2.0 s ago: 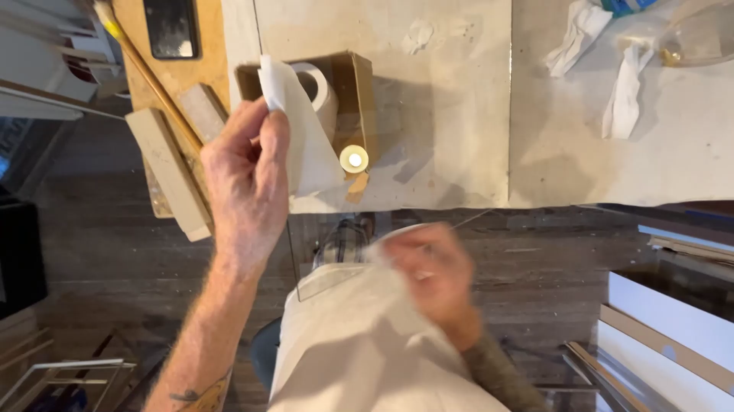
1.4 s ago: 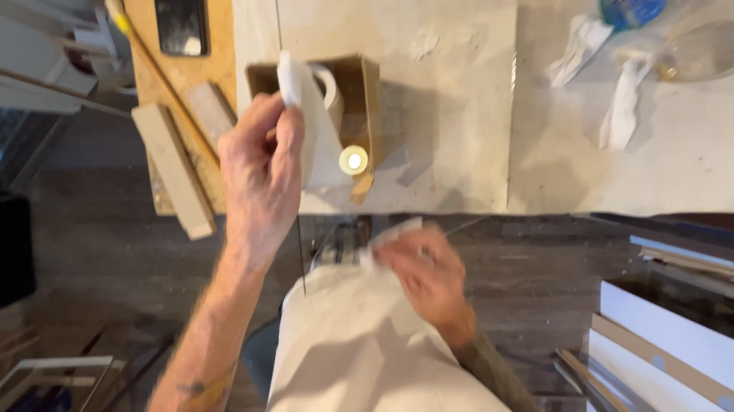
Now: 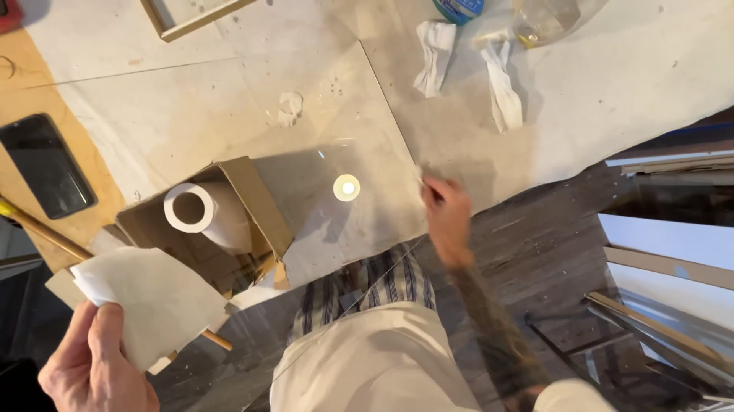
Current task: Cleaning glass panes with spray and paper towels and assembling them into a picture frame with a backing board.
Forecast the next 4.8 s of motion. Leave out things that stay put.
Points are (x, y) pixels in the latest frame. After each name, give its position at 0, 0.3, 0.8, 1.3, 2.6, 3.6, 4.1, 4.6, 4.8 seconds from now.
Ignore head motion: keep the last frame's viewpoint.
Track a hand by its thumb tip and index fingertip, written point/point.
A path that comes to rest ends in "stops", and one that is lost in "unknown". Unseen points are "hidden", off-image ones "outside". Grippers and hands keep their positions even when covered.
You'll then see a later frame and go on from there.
clear glass pane: (275, 235) (269, 226) (259, 220) (258, 205) (237, 201) (263, 251) (343, 209) (390, 191) (390, 174)
white paper towel sheet: (155, 300) (153, 297) (149, 289) (149, 292) (179, 264) (172, 292) (262, 275) (344, 230) (358, 208)
crumpled white paper towel: (420, 180) (422, 192) (323, 168) (294, 243) (329, 128) (457, 195) (578, 144) (524, 130) (568, 99)
left hand: (107, 308)/(118, 287) (111, 310)/(128, 314) (104, 301)/(121, 326) (105, 304)/(120, 316) (111, 307)/(126, 307) (102, 321)/(138, 306) (183, 307)/(176, 253) (282, 258)/(302, 239) (321, 239)/(326, 191)
right hand: (426, 188)/(422, 179) (429, 198)/(422, 199) (326, 161)/(329, 145) (304, 249)/(287, 242) (333, 124)/(333, 120) (469, 185)/(466, 157) (600, 112)/(549, 85) (550, 80)/(520, 61) (551, 60)/(565, 48)

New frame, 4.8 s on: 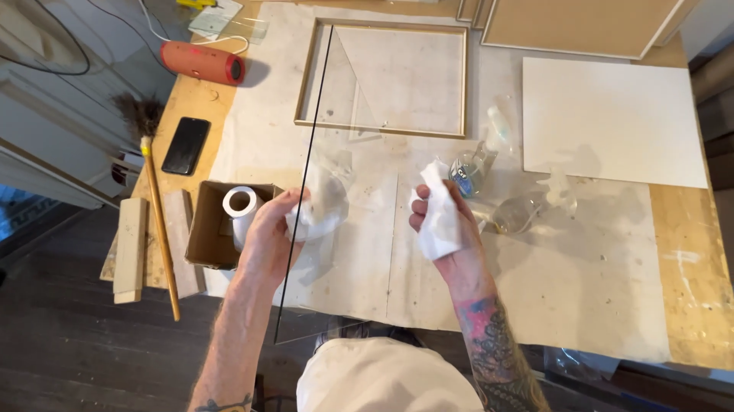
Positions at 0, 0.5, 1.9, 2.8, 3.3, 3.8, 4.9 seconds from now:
clear glass pane: (342, 200) (332, 200) (357, 189) (371, 183) (372, 183) (374, 187) (374, 202)
white paper towel sheet: (319, 206) (325, 211) (349, 165) (368, 104) (377, 82) (374, 121) (360, 231)
crumpled white paper towel: (438, 214) (447, 274) (380, 153) (390, 137) (394, 87) (399, 75) (395, 164)
left hand: (294, 204)/(311, 192) (314, 224)/(320, 187) (354, 186)/(352, 164) (371, 95)/(373, 80) (378, 92)/(384, 74) (390, 111)/(391, 96) (383, 229)/(382, 214)
right hand: (434, 192)/(440, 189) (464, 258)/(470, 256) (367, 150)/(372, 132) (390, 139)/(391, 128) (392, 96)/(393, 85) (396, 91)/(398, 77) (392, 175)/(395, 166)

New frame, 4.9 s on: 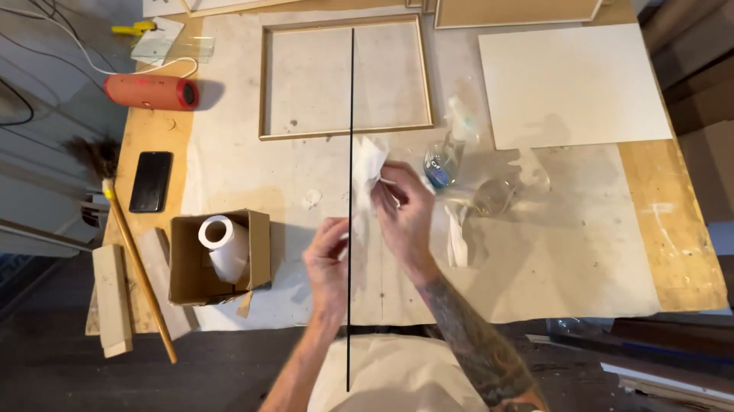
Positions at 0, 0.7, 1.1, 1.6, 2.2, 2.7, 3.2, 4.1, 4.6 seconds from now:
clear glass pane: (353, 212) (352, 210) (348, 201) (364, 197) (355, 192) (357, 195) (360, 197) (373, 212) (389, 215)
white paper towel sheet: (344, 243) (341, 129) (346, 151) (349, 108) (345, 89) (349, 118) (346, 88) (365, 171) (374, 265)
crumpled white paper towel: (368, 169) (372, 207) (363, 87) (378, 89) (373, 91) (373, 58) (382, 43) (396, 189) (407, 265)
left hand: (367, 236)/(364, 222) (347, 137)/(350, 127) (359, 148)/(359, 138) (365, 123)/(370, 114) (362, 126)/(362, 118) (367, 108)/(372, 99) (361, 86)/(368, 73) (370, 198)/(373, 180) (372, 255)/(379, 246)
right hand: (367, 181)/(368, 171) (372, 201)/(373, 193) (364, 102)/(364, 85) (373, 106)/(375, 89) (371, 109)/(375, 91) (369, 72)/(371, 57) (380, 61)/(376, 45) (387, 205)/(389, 204) (397, 281)/(403, 269)

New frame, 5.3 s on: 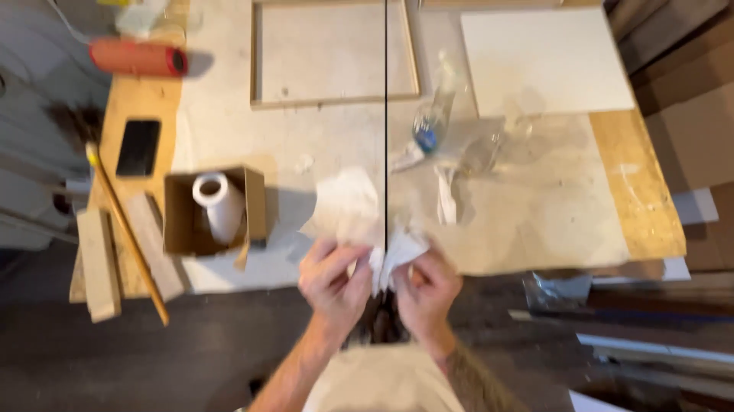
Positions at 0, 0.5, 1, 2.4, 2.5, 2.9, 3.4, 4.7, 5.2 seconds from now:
clear glass pane: (385, 132) (384, 147) (391, 143) (384, 145) (382, 145) (387, 146) (384, 137) (359, 126) (377, 116)
white paper towel sheet: (347, 215) (345, 222) (353, 218) (365, 257) (359, 248) (367, 247) (365, 200) (346, 127) (315, 129)
crumpled white paper towel: (403, 252) (414, 237) (416, 233) (396, 242) (391, 248) (399, 244) (397, 199) (373, 174) (370, 195)
left hand: (365, 250)/(369, 252) (367, 256)/(371, 262) (368, 258)/(373, 267) (369, 258)/(369, 243) (371, 257)/(371, 239) (373, 248)/(372, 231) (370, 211)/(372, 199) (346, 145)/(348, 126) (335, 99)/(323, 87)
right hand: (400, 260)/(400, 256) (403, 256)/(403, 260) (411, 252)/(406, 252) (383, 256)/(382, 248) (381, 266)/(377, 262) (388, 259)/(383, 251) (385, 224)/(386, 208) (376, 200)/(374, 180) (370, 206)/(368, 185)

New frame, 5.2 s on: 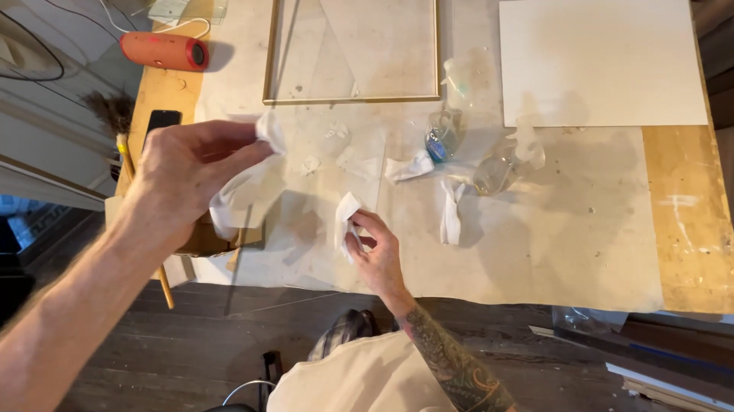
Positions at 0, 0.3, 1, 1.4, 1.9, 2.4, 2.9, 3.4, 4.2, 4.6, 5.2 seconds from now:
clear glass pane: (321, 166) (332, 168) (269, 218) (366, 236) (387, 203) (300, 191) (294, 163) (282, 163) (314, 167) (317, 164) (304, 167)
white paper towel sheet: (247, 183) (263, 178) (146, 269) (234, 270) (334, 249) (259, 210) (272, 199) (269, 281) (301, 237) (295, 222) (280, 266)
crumpled white paper towel: (347, 223) (389, 225) (390, 225) (525, 187) (432, 104) (337, 144) (340, 207) (290, 271) (336, 255) (319, 289) (318, 285)
left hand: (266, 153)/(263, 134) (269, 160)/(266, 152) (139, 278)/(124, 258) (220, 260)/(225, 254) (326, 239)/(336, 233) (263, 218)/(268, 206) (282, 206)/(284, 197) (295, 277)/(297, 261) (297, 265)/(301, 250) (294, 261)/(300, 249) (276, 302)/(264, 322)
right hand: (346, 235)/(347, 212) (386, 228)/(387, 214) (391, 226)/(390, 208) (519, 178)/(523, 158) (401, 91)/(422, 63) (322, 136)/(343, 119) (338, 195)/(352, 188) (295, 279)/(291, 270) (321, 284)/(318, 273) (311, 281)/(310, 288) (304, 298)/(310, 321)

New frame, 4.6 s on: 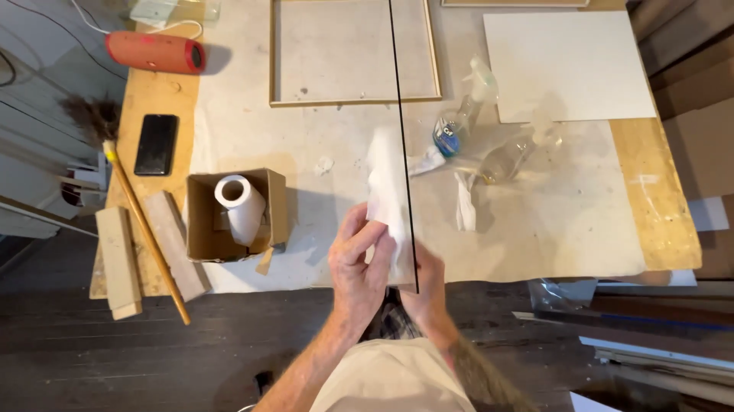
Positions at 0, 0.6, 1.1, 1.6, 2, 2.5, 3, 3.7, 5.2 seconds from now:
white paper towel sheet: (387, 195) (385, 235) (386, 279) (363, 264) (380, 183) (379, 144) (366, 127) (372, 145) (379, 115)
crumpled white paper towel: (404, 261) (415, 253) (430, 287) (422, 276) (437, 185) (404, 211) (418, 139) (411, 164) (404, 104)
left hand: (386, 233)/(395, 220) (386, 270)/(377, 290) (394, 316)/(390, 295) (372, 280)/(366, 303) (383, 220)/(389, 219) (384, 184)/(389, 187) (376, 168)/(380, 158) (378, 179)/(380, 177) (383, 112)/(387, 96)
right hand: (394, 255)/(394, 261) (401, 268)/(413, 287) (416, 290)/(421, 280) (414, 280)/(423, 305) (422, 212)/(425, 218) (394, 229)/(392, 219) (408, 179)/(404, 178) (401, 194)/(400, 183) (396, 124)/(400, 126)

